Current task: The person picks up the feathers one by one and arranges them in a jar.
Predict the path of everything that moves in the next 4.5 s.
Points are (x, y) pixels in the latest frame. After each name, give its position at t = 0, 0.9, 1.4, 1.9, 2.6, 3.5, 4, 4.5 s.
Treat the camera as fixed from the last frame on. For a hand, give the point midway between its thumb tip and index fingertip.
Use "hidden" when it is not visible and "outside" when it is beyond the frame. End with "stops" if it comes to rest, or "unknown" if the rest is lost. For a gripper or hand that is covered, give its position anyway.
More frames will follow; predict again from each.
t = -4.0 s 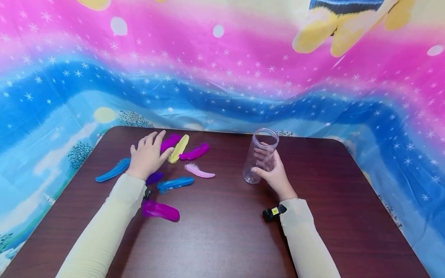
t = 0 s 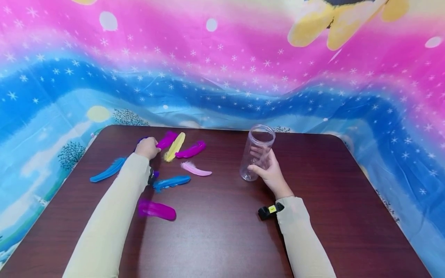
magenta feather: (166, 140) (166, 140) (165, 139) (165, 136) (168, 132) (178, 127) (181, 126) (183, 126)
left hand: (160, 150) (160, 150) (158, 148) (157, 144) (158, 136) (168, 130) (171, 128) (174, 127)

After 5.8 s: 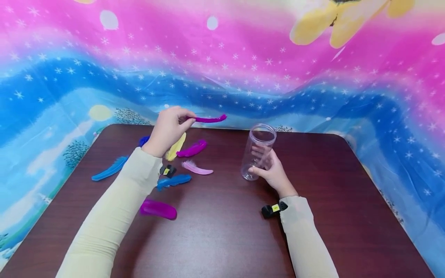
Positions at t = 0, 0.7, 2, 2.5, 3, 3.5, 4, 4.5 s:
magenta feather: (210, 120) (220, 116) (247, 124) (252, 131) (256, 130) (259, 136) (248, 160) (248, 160)
left hand: (198, 120) (210, 114) (237, 113) (244, 117) (248, 117) (256, 122) (259, 124) (253, 124)

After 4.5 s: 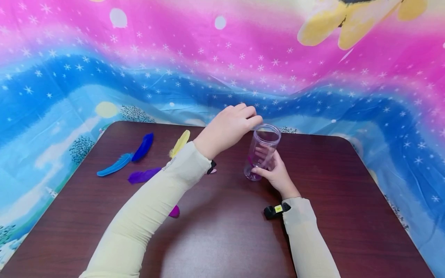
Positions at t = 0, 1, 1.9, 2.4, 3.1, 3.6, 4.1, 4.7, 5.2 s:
yellow feather: (180, 144) (180, 144) (180, 144) (180, 144) (180, 144) (180, 144) (188, 137) (185, 136) (182, 138)
left hand: (259, 124) (233, 131) (200, 135) (187, 131) (187, 132) (184, 135) (187, 139) (185, 139) (182, 137)

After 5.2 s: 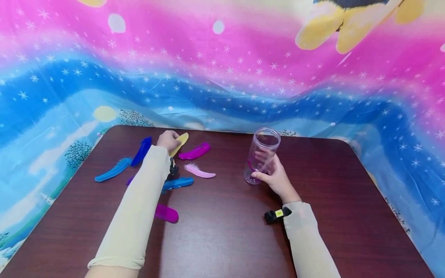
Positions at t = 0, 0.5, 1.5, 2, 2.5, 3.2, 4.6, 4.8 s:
yellow feather: (179, 144) (177, 144) (175, 141) (179, 136) (187, 129) (198, 125) (225, 118) (228, 116)
left hand: (181, 141) (180, 137) (178, 132) (182, 126) (190, 119) (201, 114) (225, 105) (228, 103)

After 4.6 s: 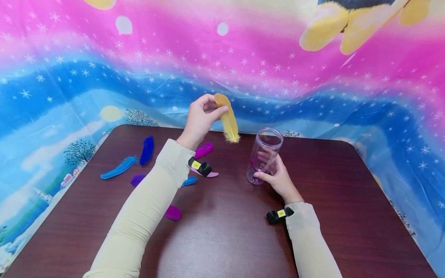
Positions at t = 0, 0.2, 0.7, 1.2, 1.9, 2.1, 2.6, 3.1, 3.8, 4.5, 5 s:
yellow feather: (228, 118) (232, 117) (240, 115) (255, 114) (264, 125) (266, 126) (271, 131) (260, 164) stops
left hand: (228, 105) (232, 103) (238, 101) (252, 99) (266, 112) (269, 114) (276, 122) (275, 124) (266, 127) (250, 133) (235, 137)

